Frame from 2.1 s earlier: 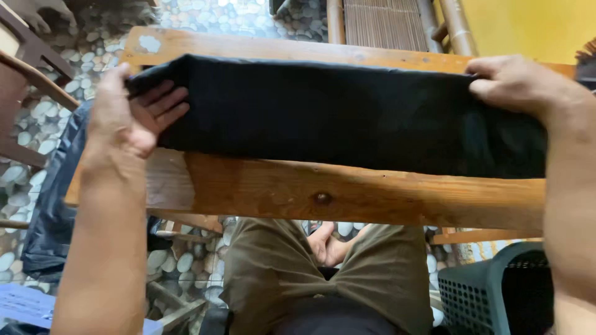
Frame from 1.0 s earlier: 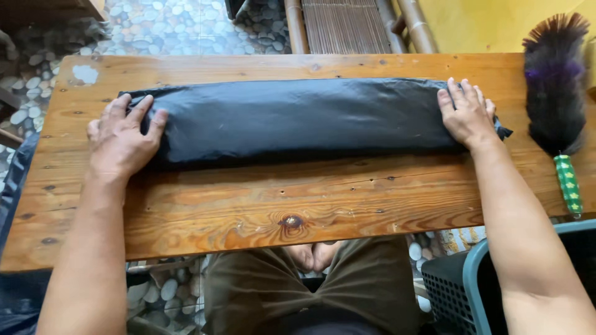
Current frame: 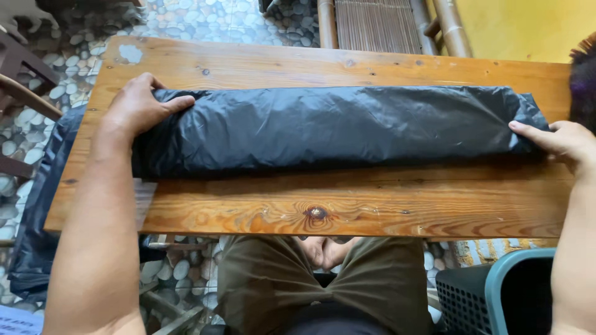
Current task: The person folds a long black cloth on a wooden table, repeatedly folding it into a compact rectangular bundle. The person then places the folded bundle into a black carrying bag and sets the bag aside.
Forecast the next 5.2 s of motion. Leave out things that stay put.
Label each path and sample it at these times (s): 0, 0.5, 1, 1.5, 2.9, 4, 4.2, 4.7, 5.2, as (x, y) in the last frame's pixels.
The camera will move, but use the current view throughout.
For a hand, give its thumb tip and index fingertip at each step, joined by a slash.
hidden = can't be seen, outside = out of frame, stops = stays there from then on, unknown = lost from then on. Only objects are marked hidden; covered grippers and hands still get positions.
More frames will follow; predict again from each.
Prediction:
long black cloth: (340, 128) (353, 122) (349, 117) (350, 120) (365, 123) (389, 122) (393, 123) (395, 124) (400, 123)
left hand: (192, 101)/(162, 91) (153, 100)/(124, 128) (151, 130)/(164, 139) (214, 101)/(167, 102) (238, 113)/(226, 94) (254, 139)/(267, 87) (264, 131)/(277, 95) (273, 127)/(276, 97) (297, 91)/(289, 74)
right hand: (510, 125)/(531, 146) (370, 137)/(373, 97) (235, 140)/(232, 113) (234, 135)/(234, 121) (242, 131)/(231, 106) (292, 73)/(283, 63) (288, 78)/(296, 65) (280, 113)/(273, 89) (284, 120)/(284, 94)

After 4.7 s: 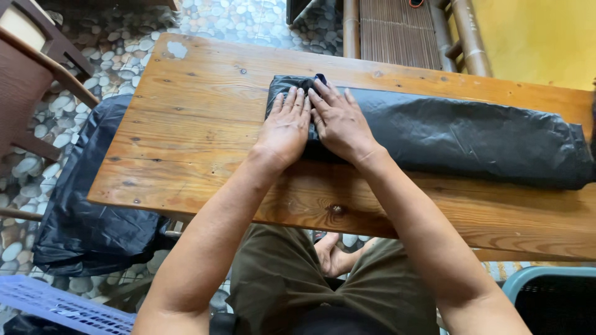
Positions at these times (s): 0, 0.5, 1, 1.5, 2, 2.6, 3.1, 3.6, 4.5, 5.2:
long black cloth: (422, 132) (427, 132) (426, 133) (425, 133) (425, 133) (427, 134) (435, 135) (434, 135) (426, 131) (428, 130)
left hand: (302, 127)/(308, 99) (331, 94)/(322, 78) (328, 95)/(327, 73) (320, 102)/(326, 81) (320, 102)/(322, 71) (325, 93)/(319, 62) (297, 111)/(272, 110) (313, 117)/(275, 95) (307, 126)/(280, 97) (311, 141)/(300, 98)
right hand: (312, 113)/(308, 91) (314, 120)/(316, 96) (321, 122)/(321, 112) (344, 108)/(340, 90) (315, 121)/(322, 102) (317, 125)/(319, 102) (313, 122)/(318, 104) (308, 119)/(312, 103) (304, 128)/(302, 119) (339, 143)/(336, 118)

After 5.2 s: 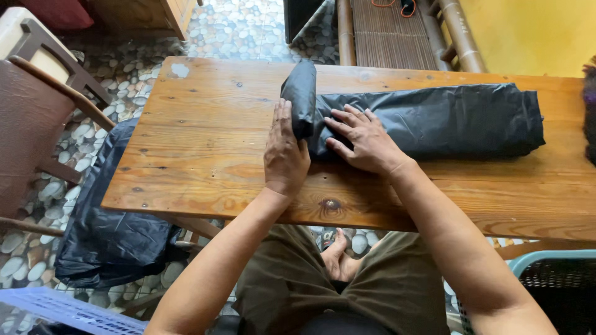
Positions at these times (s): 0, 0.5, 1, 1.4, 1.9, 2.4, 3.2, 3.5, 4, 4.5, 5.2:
long black cloth: (410, 124) (413, 123) (412, 124) (413, 123) (413, 123) (412, 122) (410, 123) (412, 125) (421, 129) (423, 129) (444, 134)
left hand: (302, 143)/(287, 103) (323, 145)/(327, 115) (327, 107)/(327, 102) (337, 103)/(330, 88) (339, 110)/(330, 95) (331, 125)/(333, 99) (331, 130)/(332, 96) (330, 118)/(326, 87) (321, 100)/(299, 104) (322, 94)/(313, 90) (327, 99)/(321, 103)
right hand: (328, 142)/(325, 120) (350, 119)/(341, 106) (341, 126)/(339, 104) (341, 133)/(344, 112) (342, 125)/(343, 115) (309, 91)/(322, 80) (310, 92)/(322, 84) (316, 89)/(325, 80) (322, 89)/(333, 75) (348, 43)/(355, 40) (351, 38)/(355, 80)

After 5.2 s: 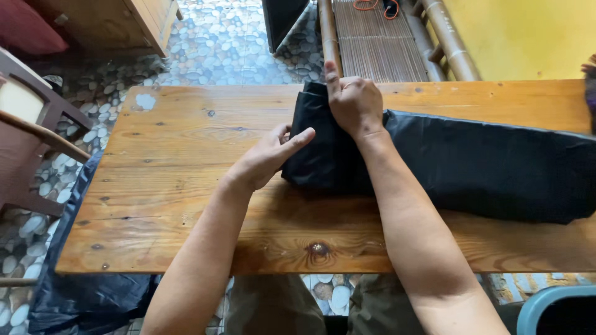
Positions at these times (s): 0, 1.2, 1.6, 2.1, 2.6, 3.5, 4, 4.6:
long black cloth: (438, 163) (430, 165) (435, 163) (430, 161) (432, 162) (427, 166) (420, 167) (414, 166)
left hand: (303, 132)/(299, 133) (287, 191)/(291, 167) (302, 179)/(304, 176) (344, 189)/(323, 177) (316, 193)/(323, 194) (322, 157)/(298, 131) (325, 160)/(306, 132) (316, 169)/(305, 133)
right hand: (326, 61)/(335, 105) (311, 80)/(318, 116) (309, 77)/(317, 117) (300, 79)/(310, 119) (300, 80)/(332, 113) (301, 99)/(307, 121) (278, 100)/(287, 105) (292, 154)/(303, 132)

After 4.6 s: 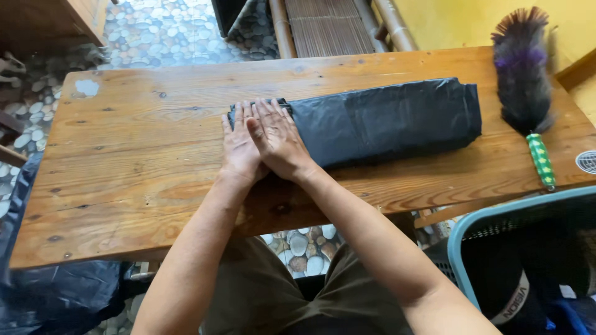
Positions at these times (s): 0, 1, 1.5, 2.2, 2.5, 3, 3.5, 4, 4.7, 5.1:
long black cloth: (359, 128) (351, 129) (344, 131) (345, 130) (345, 127) (352, 130) (360, 127) stops
left hand: (273, 141)/(258, 107) (278, 140)/(293, 103) (314, 147)/(308, 116) (317, 151)/(307, 122) (317, 151)/(307, 122) (316, 150)/(308, 118) (283, 123)/(295, 95) (282, 109)/(281, 81) (291, 69)/(274, 99) (298, 79)/(279, 101)
right hand: (245, 123)/(255, 104) (320, 132)/(323, 110) (391, 128)/(400, 108) (415, 131)/(418, 111) (452, 118)/(454, 103) (390, 145)/(401, 116) (295, 167)/(297, 172) (274, 155)/(287, 167) (266, 153)/(271, 163) (267, 157)/(269, 166)

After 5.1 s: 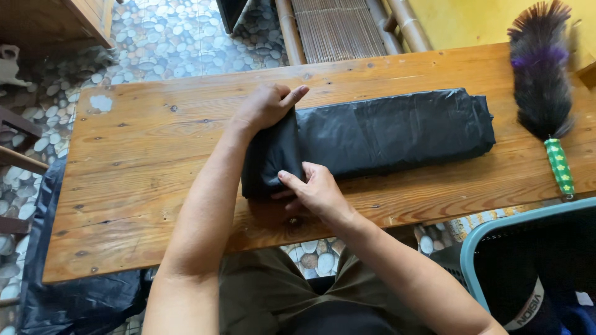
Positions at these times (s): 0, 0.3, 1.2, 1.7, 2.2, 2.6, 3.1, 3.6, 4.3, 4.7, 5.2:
long black cloth: (367, 138) (367, 137) (367, 136) (367, 139) (365, 139) (363, 137) (365, 136) (358, 137) (352, 138) (351, 117) (352, 116)
feather duster with green handle: (544, 99) (544, 99) (544, 99) (544, 99) (544, 99) (544, 99) (544, 99) (544, 99) (544, 99) (542, 95) (417, 104)
left hand: (306, 89)/(288, 110) (305, 89)/(289, 110) (305, 91)/(291, 109) (307, 96)/(293, 112) (283, 115)/(282, 109) (279, 147)/(270, 121) (277, 150)/(289, 113) (287, 156)/(293, 132) (304, 154)/(296, 137) (304, 133)/(293, 115) (305, 130)/(296, 111)
right hand: (278, 171)/(280, 179) (273, 164)/(280, 179) (287, 128)/(295, 137) (275, 161)/(287, 136) (282, 174)/(286, 148) (279, 184)/(286, 155) (282, 179)/(289, 153) (354, 142)/(362, 119) (416, 131)/(420, 110) (524, 143)/(552, 132) (431, 175)/(430, 157)

